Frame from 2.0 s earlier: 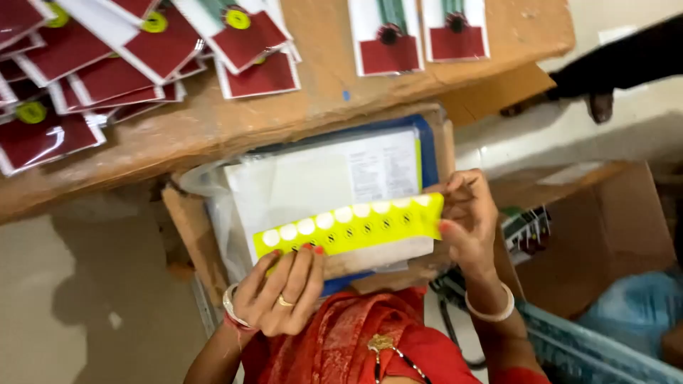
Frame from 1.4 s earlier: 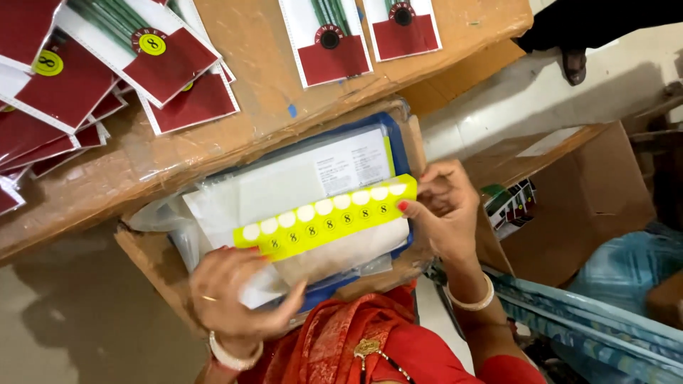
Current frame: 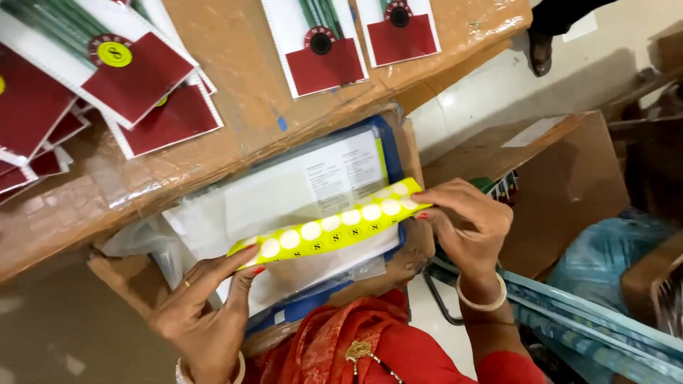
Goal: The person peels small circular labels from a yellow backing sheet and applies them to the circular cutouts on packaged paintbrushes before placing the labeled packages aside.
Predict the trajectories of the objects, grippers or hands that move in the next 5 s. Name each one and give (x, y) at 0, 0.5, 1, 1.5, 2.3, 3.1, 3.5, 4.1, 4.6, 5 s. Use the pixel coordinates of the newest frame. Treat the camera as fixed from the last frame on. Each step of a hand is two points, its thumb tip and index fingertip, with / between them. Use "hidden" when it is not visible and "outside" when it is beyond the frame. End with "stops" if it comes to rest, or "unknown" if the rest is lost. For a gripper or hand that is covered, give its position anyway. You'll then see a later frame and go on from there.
yellow label backing sheet: (331, 235) (321, 252) (340, 241) (353, 237) (349, 238) (322, 252) (328, 250) stops
left hand: (252, 258)/(243, 241) (240, 258)/(237, 249) (342, 241)/(334, 204) (351, 235)/(349, 213) (337, 229)/(337, 213) (290, 255)/(281, 212) (278, 246)/(277, 223) (265, 241)/(265, 209) (266, 248)/(257, 220) (257, 243)/(257, 224)
right hand: (412, 207)/(419, 192) (420, 194)/(415, 194) (411, 198)/(411, 197) (415, 199)/(419, 192) (383, 211)/(382, 194) (390, 202)/(388, 183) (394, 200)/(395, 182) (406, 198)/(405, 180) (405, 198)/(406, 180) (409, 193)/(409, 178)

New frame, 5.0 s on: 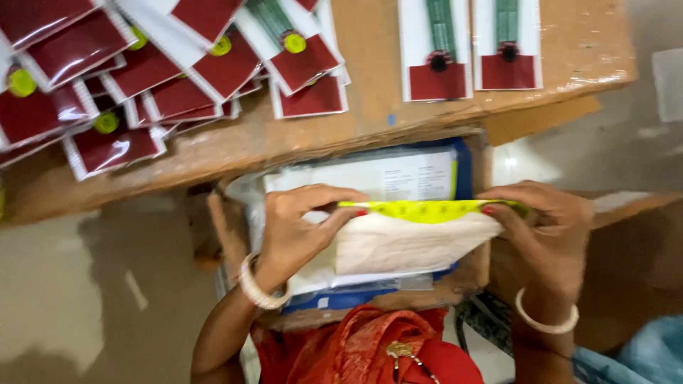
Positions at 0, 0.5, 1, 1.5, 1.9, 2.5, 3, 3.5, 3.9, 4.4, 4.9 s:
yellow label backing sheet: (414, 233) (450, 244) (452, 252) (430, 232) (431, 234) (432, 245) (411, 254) (413, 261) stops
round yellow number 8 label: hidden hidden hidden (366, 209) (371, 204) (375, 212) (380, 207) (388, 212) (385, 208) (392, 212) (396, 207)
left hand: (355, 211)/(361, 195) (448, 236)/(448, 224) (437, 230)/(438, 221) (376, 223)/(380, 184) (373, 213)/(373, 188) (371, 218)/(369, 213) (378, 217)/(373, 227) (385, 227)/(384, 211) (384, 217)/(374, 199) (378, 221)/(380, 208) (380, 217)/(385, 211)
right hand: (490, 202)/(493, 188) (472, 232)/(488, 200) (488, 231)/(496, 219) (524, 202)/(523, 197) (521, 195)/(527, 184) (525, 192)/(527, 183) (415, 208)/(416, 183) (396, 211)/(392, 198) (393, 211)/(393, 196) (402, 208)/(401, 195) (399, 207)/(401, 202)

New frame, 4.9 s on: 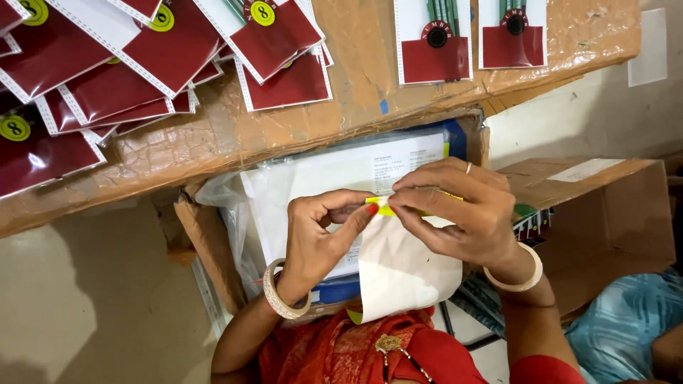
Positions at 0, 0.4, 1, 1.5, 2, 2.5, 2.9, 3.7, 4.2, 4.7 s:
yellow label backing sheet: (408, 259) (402, 234) (396, 221) (400, 215) (398, 218) (397, 222) (399, 220) (397, 219) (395, 212) (392, 222)
round yellow number 8 label: (392, 201) (459, 116) (453, 39) (451, 42) (451, 41) (449, 40) (444, 40) (439, 43) stops
left hand: (372, 208)/(376, 201) (349, 189)/(350, 182) (331, 192)/(327, 181) (334, 185)/(327, 179) (331, 190)/(326, 185) (329, 197)/(324, 193) (331, 194)/(324, 186) (328, 192)/(323, 188) (327, 189)/(323, 176) (326, 189)/(323, 178)
right hand: (395, 200)/(398, 196) (472, 114)/(469, 100) (460, 35)/(453, 25) (459, 37)/(453, 26) (462, 39)/(459, 26) (458, 37)/(456, 28) (454, 38)/(453, 25) (472, 43)/(468, 21) (454, 78)/(434, 46) (495, 83)/(457, 41)

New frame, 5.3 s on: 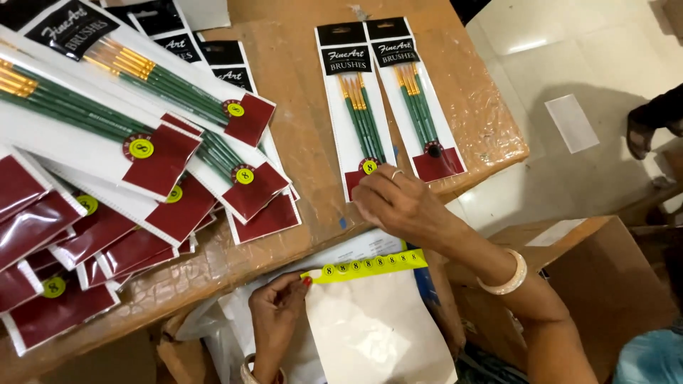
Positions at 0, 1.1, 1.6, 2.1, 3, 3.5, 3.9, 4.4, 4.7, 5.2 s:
yellow label backing sheet: (374, 318) (368, 313) (379, 332) (364, 318) (368, 330) (383, 324) (381, 317) (373, 311) (374, 311) (388, 311)
packet of green paintbrushes: (355, 109) (355, 109) (347, 124) (369, 86) hidden hidden hidden hidden hidden hidden
round yellow number 8 label: (369, 166) (369, 166) (363, 183) hidden hidden hidden hidden hidden hidden hidden
round yellow number 8 label: hidden hidden hidden hidden hidden (349, 273) (353, 274) (351, 271) (351, 271) (379, 221)
left hand: (306, 285)/(306, 279) (301, 287)/(299, 278) (301, 280)/(304, 277) (304, 273)/(304, 274) (297, 279)/(297, 270) (327, 286)/(325, 276) (331, 291)/(328, 276) (342, 284)/(340, 275) stops
right hand: (365, 200)/(362, 189) (357, 219)/(363, 180) (350, 191)/(381, 124) (388, 173)/(384, 151) (402, 91)/(428, 46) (370, 196)/(372, 156) (368, 291)/(350, 254) (366, 294)/(345, 241) (356, 268)/(350, 254) (416, 205)/(412, 199)

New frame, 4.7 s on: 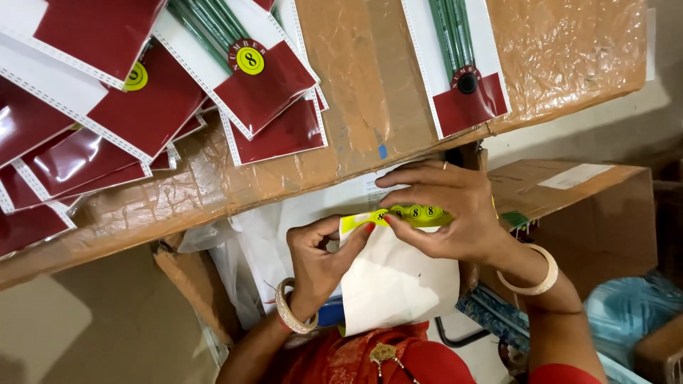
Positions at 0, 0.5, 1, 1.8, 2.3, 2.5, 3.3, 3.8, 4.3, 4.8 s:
yellow label backing sheet: (399, 269) (409, 265) (408, 255) (401, 258) (401, 257) (401, 256) (402, 256) (395, 274) (390, 275) (389, 269)
packet of green paintbrushes: (456, 43) (456, 43) (456, 43) (456, 43) (456, 43) (456, 43) (456, 43) (443, 12) outside hidden
round yellow number 8 label: (381, 217) (433, 165) (499, 100) (488, 93) (489, 92) (488, 92) (480, 91) (469, 109) (434, 146) outside
left hand: (366, 228)/(365, 216) (363, 220)/(363, 212) (354, 216)/(346, 201) (344, 225)/(335, 208) (339, 226)/(330, 207) (338, 224)/(330, 206) (341, 223)/(332, 207) (349, 216)/(343, 226) (352, 229)/(356, 221) (348, 236)/(350, 226)
right hand: (391, 217)/(387, 199) (495, 156)/(494, 146) (518, 90)/(503, 89) (498, 88)/(493, 80) (502, 92)/(499, 82) (499, 91)/(501, 79) (496, 127)/(487, 88) (443, 125)/(527, 42) (441, 117)/outside unknown

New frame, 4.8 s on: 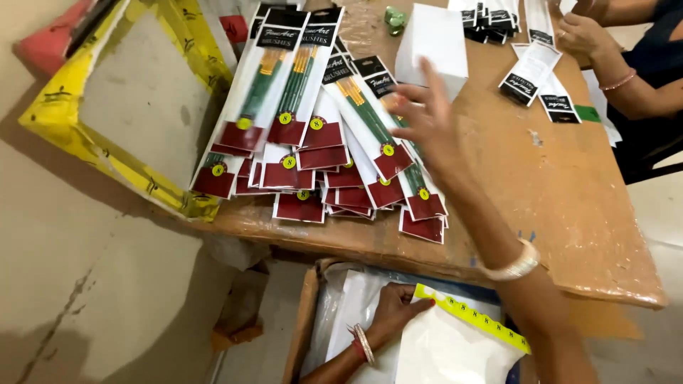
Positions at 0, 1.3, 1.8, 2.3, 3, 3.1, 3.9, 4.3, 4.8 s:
yellow label backing sheet: (459, 341) hidden (450, 347) (466, 359) (468, 341) (467, 341) (470, 334) (467, 349) (465, 356)
packet of green paintbrushes: (530, 73) (558, 64) (596, 146) (496, 208) stops
round yellow number 8 label: hidden hidden hidden (456, 307) (467, 304) (464, 305) (466, 299) (511, 242) (505, 227)
right hand: (401, 94)/(427, 59) (525, 104)/(538, 85) outside unknown

